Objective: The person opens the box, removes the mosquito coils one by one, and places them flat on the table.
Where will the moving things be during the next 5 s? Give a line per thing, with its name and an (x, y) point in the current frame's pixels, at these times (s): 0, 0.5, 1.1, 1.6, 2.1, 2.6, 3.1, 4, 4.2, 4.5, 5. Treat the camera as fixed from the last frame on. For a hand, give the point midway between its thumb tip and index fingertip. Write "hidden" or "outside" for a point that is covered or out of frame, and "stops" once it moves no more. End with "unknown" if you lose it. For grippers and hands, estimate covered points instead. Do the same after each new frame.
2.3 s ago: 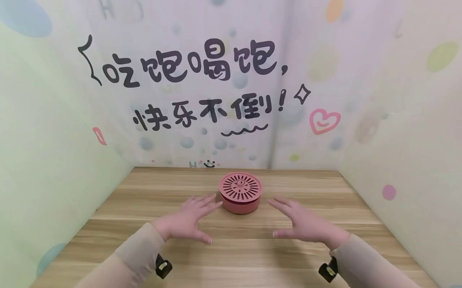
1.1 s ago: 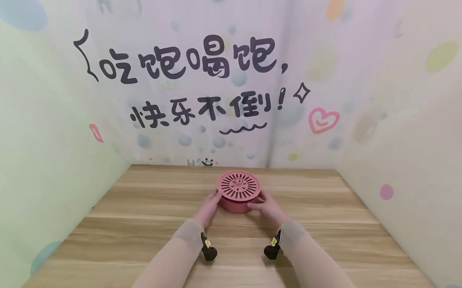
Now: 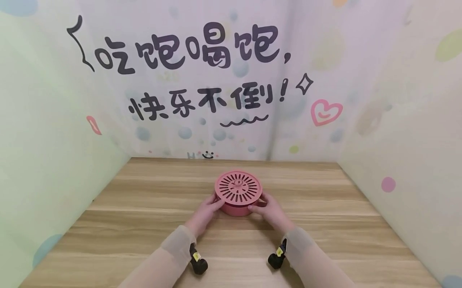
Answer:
round pink box base: (238, 203) (237, 207) (234, 213) (232, 219) (233, 221) (232, 217) stops
pink slotted lid: (238, 187) (237, 190) (233, 197) (231, 202) (231, 204) (232, 203) (232, 203) (232, 204) (232, 203) (231, 199) (206, 188)
left hand: (223, 194) (223, 201) (219, 209) (218, 214) (215, 216) (203, 201) (225, 192) (232, 195) (232, 195) (229, 191) (205, 180)
right hand: (250, 198) (249, 201) (246, 208) (246, 213) stops

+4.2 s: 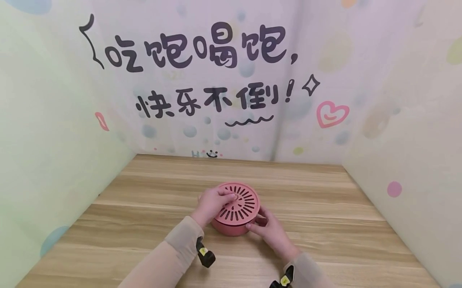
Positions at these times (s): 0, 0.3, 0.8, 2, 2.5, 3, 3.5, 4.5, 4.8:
pink slotted lid: (235, 202) (234, 199) (210, 186) (179, 193) stops
left hand: (235, 194) (233, 191) (209, 179) (178, 186) (177, 189) (176, 183) (195, 188) (216, 209) (216, 208)

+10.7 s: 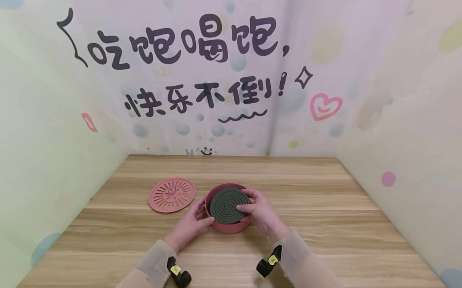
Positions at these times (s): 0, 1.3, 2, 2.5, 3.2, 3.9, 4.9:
dark green mosquito coil: (230, 206) (263, 175) (271, 177) (266, 181) (261, 182) stops
right hand: (238, 198) (272, 175) (279, 177) (275, 180) (270, 180) (272, 181) (276, 180)

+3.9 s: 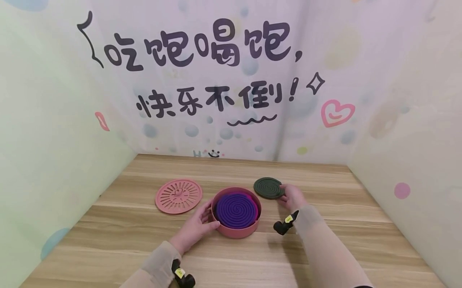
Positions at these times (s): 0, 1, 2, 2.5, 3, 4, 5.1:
right hand: (280, 187) (284, 186) (279, 187) (264, 185) (250, 194) (247, 198) (247, 197)

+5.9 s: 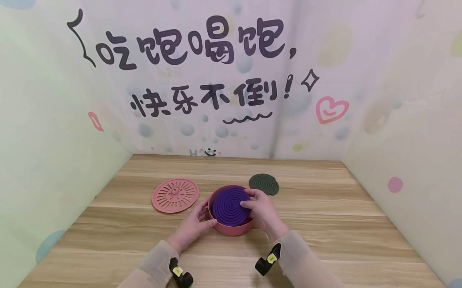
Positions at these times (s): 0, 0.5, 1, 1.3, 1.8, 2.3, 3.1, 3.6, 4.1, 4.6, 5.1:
purple mosquito coil: (233, 206) (233, 206) (233, 206) (233, 207) (233, 206) (235, 201) (264, 184) (282, 182) (292, 183) (297, 187) (297, 188)
right hand: (242, 196) (242, 196) (241, 197) (241, 197) (243, 196) (246, 194) (274, 181) (291, 180) (302, 184) (307, 188) (307, 188)

